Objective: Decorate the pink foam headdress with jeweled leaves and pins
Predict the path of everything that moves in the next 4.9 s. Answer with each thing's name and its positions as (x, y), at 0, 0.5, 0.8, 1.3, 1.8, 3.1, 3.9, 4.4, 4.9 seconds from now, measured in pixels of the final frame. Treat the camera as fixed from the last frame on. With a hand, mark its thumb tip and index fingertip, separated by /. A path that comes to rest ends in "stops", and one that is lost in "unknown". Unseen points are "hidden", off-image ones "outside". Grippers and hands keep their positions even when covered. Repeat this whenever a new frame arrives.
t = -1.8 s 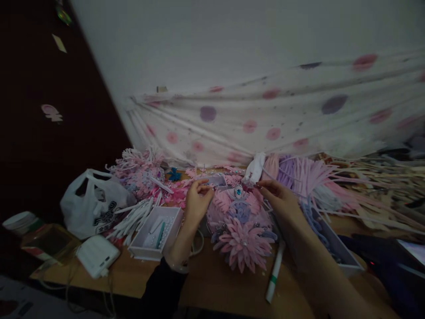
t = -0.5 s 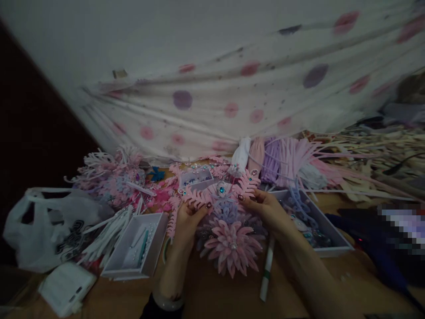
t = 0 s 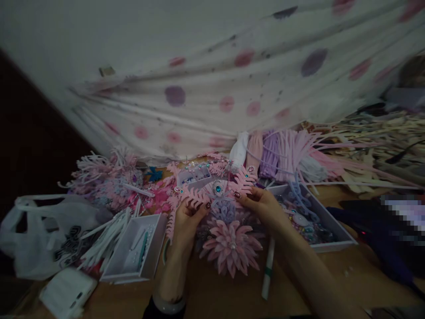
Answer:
jeweled pink fern leaf: (243, 183) (245, 179) (241, 179) (238, 181) (236, 181) (242, 184) (240, 187) (234, 181) (244, 183)
left hand: (210, 204)/(200, 202) (209, 204)/(200, 200) (209, 204)/(200, 201) (208, 203)/(200, 201) (199, 199)/(195, 197) (209, 204)/(207, 204) (203, 204)/(205, 206) (208, 206)/(206, 202) (192, 202)/(176, 189)
right hand: (234, 195)/(236, 197) (233, 190)/(234, 193) (232, 193)/(233, 197) (231, 197)/(233, 202) (235, 189)/(237, 186) (234, 199)/(238, 184) (239, 193)/(242, 183) (232, 194)/(235, 188) (236, 192)/(239, 185)

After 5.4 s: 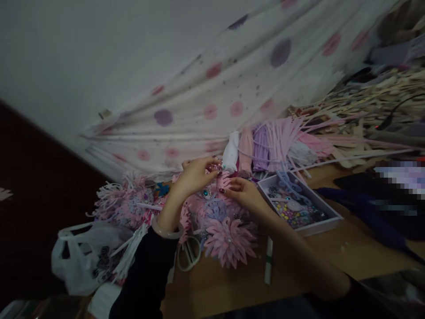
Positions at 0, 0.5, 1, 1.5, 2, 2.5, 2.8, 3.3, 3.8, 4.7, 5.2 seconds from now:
jeweled pink fern leaf: (224, 180) (218, 182) (216, 182) (216, 185) (224, 187) stops
left hand: (219, 173)/(224, 166) (175, 187)/(169, 180) (200, 204)/(195, 200) (204, 207)/(201, 208) (196, 206)/(190, 204) (175, 211)/(176, 207) (187, 220)/(185, 213) (202, 232)/(195, 220) (208, 239)/(197, 225) (212, 244)/(200, 226) (189, 212)/(187, 210)
right hand: (221, 189)/(224, 184) (220, 191)/(222, 187) (222, 194)/(223, 191) (219, 196)/(223, 191) (228, 182)/(230, 184) (239, 177)/(242, 173) (242, 176)/(245, 168) (240, 175)/(242, 172) (234, 182)/(236, 185) (238, 200)/(223, 202) (249, 197)/(237, 201)

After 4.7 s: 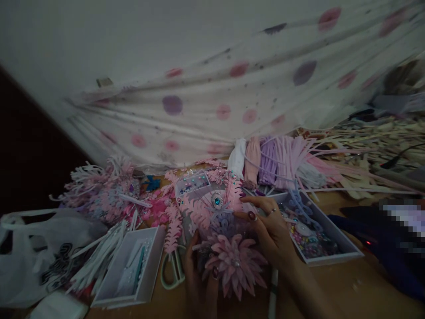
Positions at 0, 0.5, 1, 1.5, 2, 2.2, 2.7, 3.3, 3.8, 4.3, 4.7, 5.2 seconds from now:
left hand: (211, 263)/(195, 236) (190, 219)/(185, 215) (202, 213)/(190, 209) (209, 214)/(198, 210) (190, 227)/(189, 223) (194, 243)/(190, 232) (216, 255)/(211, 228) (218, 254)/(213, 227) (210, 263)/(209, 239) (186, 259)/(191, 270) (192, 240)/(189, 247) (188, 280)/(186, 267)
right hand: (254, 216)/(235, 215) (272, 216)/(254, 217) (262, 210)/(256, 197) (258, 210)/(253, 200) (257, 210)/(252, 204) (256, 208)/(251, 203) (253, 207)/(250, 207) (251, 209)/(249, 209) (254, 206)/(254, 203) unknown

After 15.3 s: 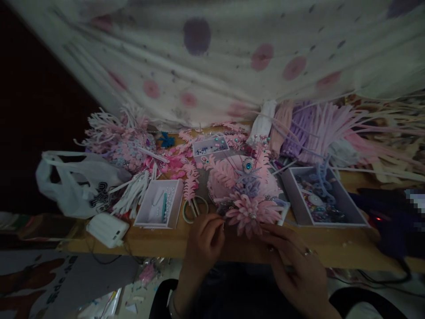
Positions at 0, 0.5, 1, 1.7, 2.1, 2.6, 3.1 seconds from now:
left hand: (219, 226)/(225, 222) (222, 226)/(228, 222) (222, 225)/(226, 224) (209, 223)/(214, 221) (207, 225)/(211, 222) (201, 230)/(207, 234) (214, 232)/(212, 223)
right hand: (273, 245)/(261, 238) (277, 245)/(264, 241) (262, 245)/(251, 230) (260, 243)/(250, 230) (277, 251)/(266, 238) (319, 251)/(307, 239) (339, 251)/(320, 240)

